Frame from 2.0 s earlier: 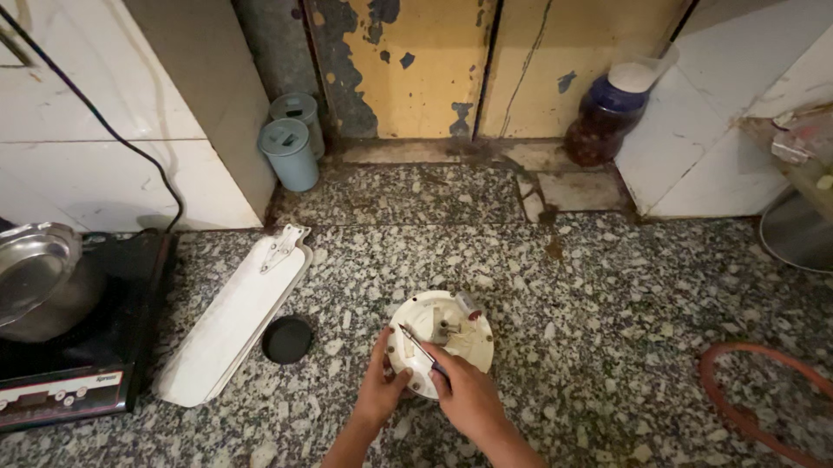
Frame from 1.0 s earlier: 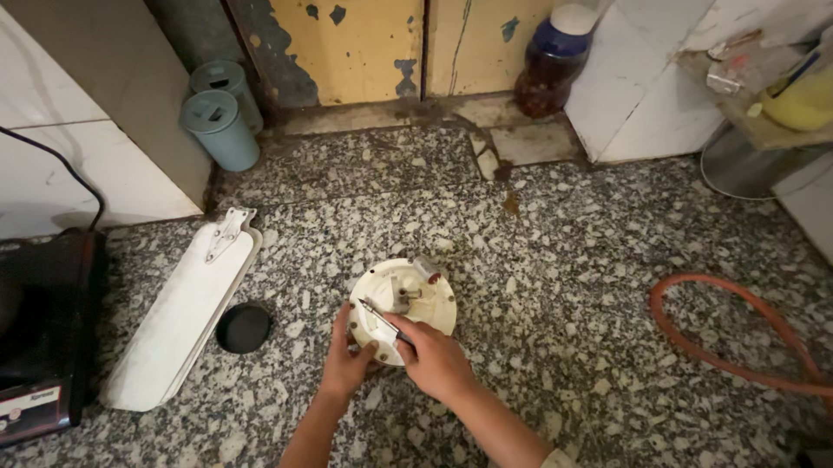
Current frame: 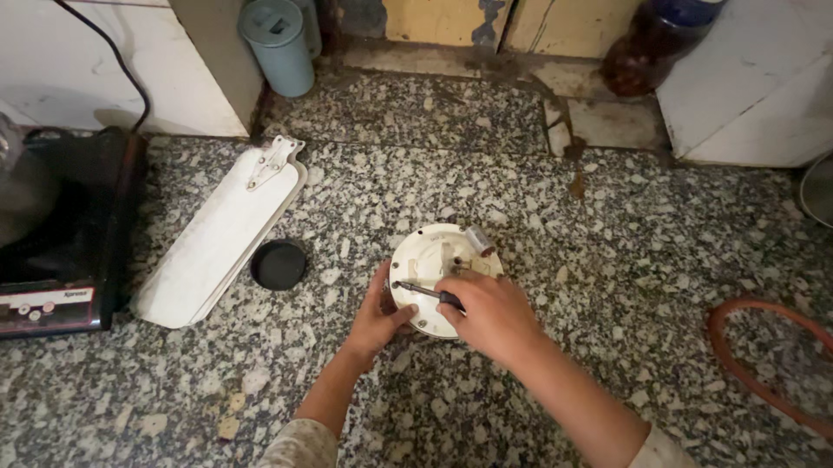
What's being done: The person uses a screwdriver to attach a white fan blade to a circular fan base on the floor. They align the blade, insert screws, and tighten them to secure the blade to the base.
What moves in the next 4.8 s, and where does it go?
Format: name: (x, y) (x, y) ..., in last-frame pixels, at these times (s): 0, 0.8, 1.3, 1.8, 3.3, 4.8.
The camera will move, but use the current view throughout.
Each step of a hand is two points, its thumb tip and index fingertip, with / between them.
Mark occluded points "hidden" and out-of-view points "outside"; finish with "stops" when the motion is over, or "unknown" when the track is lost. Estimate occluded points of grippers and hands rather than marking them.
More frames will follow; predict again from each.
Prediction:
black-handled screwdriver: (432, 294) (412, 283) (399, 280) (389, 282) (398, 276) hidden
right hand: (440, 310)/(441, 292) (427, 287)/(428, 284) (403, 276)/(421, 267) (408, 274)/(415, 274) (405, 269)/(427, 267) (399, 272)/(413, 260)

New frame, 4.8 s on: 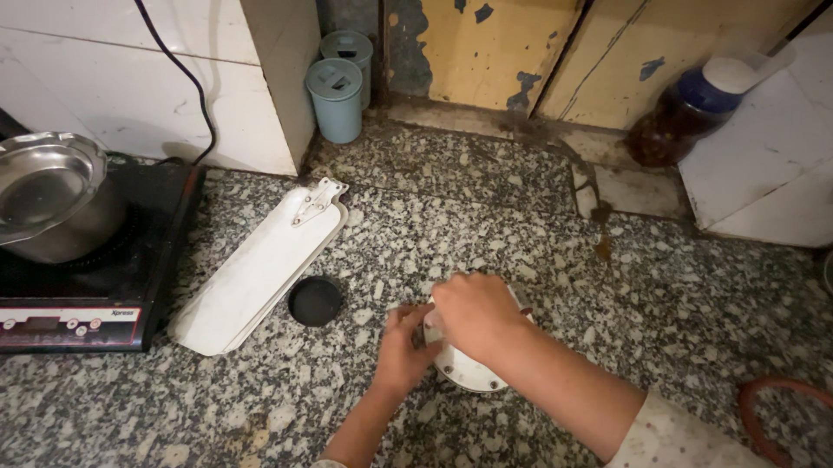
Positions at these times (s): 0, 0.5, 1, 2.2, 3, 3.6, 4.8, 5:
left hand: (440, 346)/(430, 305) (432, 324)/(435, 322) (431, 318)/(431, 311) (426, 319)/(426, 319) (430, 314)/(430, 313) (434, 322)/(438, 312) (421, 335)/(425, 316) (424, 333)/(425, 316)
right hand: (437, 323)/(450, 311) (412, 306)/(442, 289) (430, 289)/(441, 290) (427, 300)/(443, 290) (440, 300)/(431, 287) (435, 288)/(446, 287) (454, 296)/(450, 282) (459, 297)/(438, 283)

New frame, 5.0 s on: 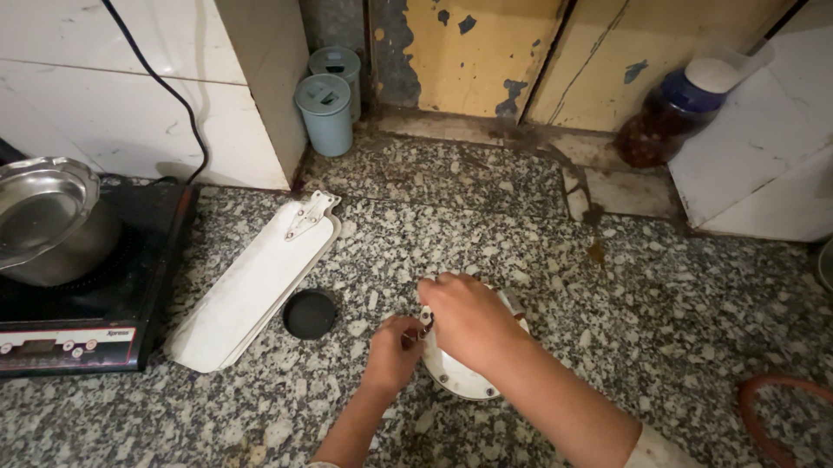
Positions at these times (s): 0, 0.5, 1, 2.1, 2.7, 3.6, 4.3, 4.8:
black-handled screwdriver: (428, 325) (429, 324) (426, 328) (429, 326) (430, 315) (428, 335) (426, 331) (450, 314)
right hand: (449, 308)/(428, 295) (449, 316)/(429, 295) (429, 313)/(440, 305) (450, 313)/(426, 299) (434, 321)/(431, 303) (439, 319)/(436, 298) (431, 318)/(440, 304) (467, 305)/(470, 298)

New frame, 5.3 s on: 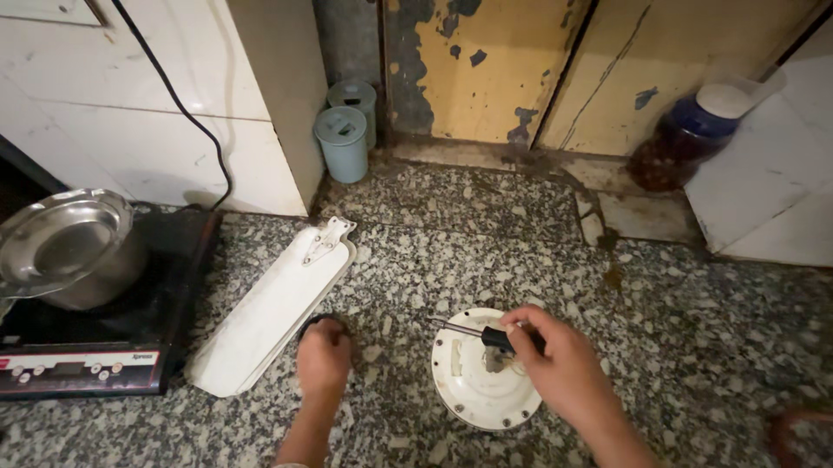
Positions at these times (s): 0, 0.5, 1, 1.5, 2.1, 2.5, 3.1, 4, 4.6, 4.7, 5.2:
black-handled screwdriver: (487, 335) (496, 328) (497, 338) (474, 360) (460, 356) (453, 352) (462, 351) (457, 354) (457, 355) (458, 354) (449, 358)
left hand: (344, 339)/(340, 331) (410, 352)/(397, 327) (445, 367)/(442, 359) (449, 380)/(443, 359) stops
right hand: (511, 332)/(507, 330) (525, 328)/(503, 327) (504, 353)/(503, 334) (481, 374)/(478, 359) (469, 352)/(485, 351) (463, 353)/(480, 347) (475, 361)/(471, 355) (468, 364)/(462, 358) (469, 364)/(465, 359) (468, 364)/(466, 360) (459, 361)/(481, 356)

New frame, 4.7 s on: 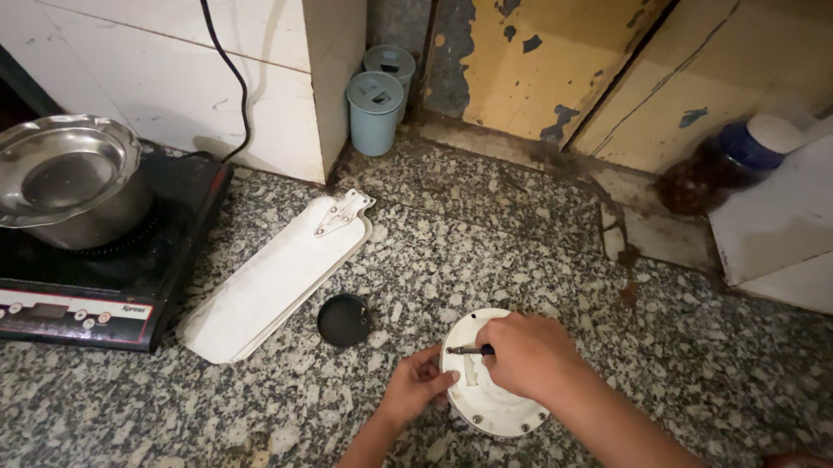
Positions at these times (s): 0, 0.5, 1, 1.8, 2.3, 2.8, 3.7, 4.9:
right hand: (488, 361)/(485, 356) (475, 356)/(498, 354) (483, 360)/(500, 359) (478, 347)/(499, 346) (482, 353)/(492, 340) (483, 357)/(493, 338) (482, 351)/(492, 340) (486, 353)/(485, 329)

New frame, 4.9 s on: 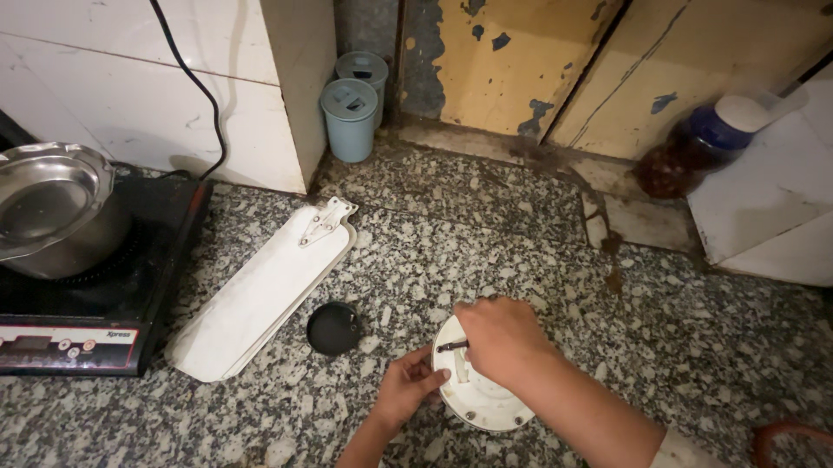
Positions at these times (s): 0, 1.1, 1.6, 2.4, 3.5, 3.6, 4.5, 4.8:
left hand: (447, 374)/(444, 350) (447, 371)/(443, 348) (446, 371)/(442, 348) (447, 372)/(440, 350) (447, 373)/(443, 350) (446, 373)/(444, 350) (435, 360)/(442, 338) (433, 355)/(442, 346)
right hand: (471, 349)/(468, 326) (466, 346)/(464, 317) (466, 339)/(476, 333) (470, 349)/(477, 335) (471, 349)/(475, 331) (472, 352)/(477, 333) (467, 350)/(485, 345) (482, 362)/(486, 345)

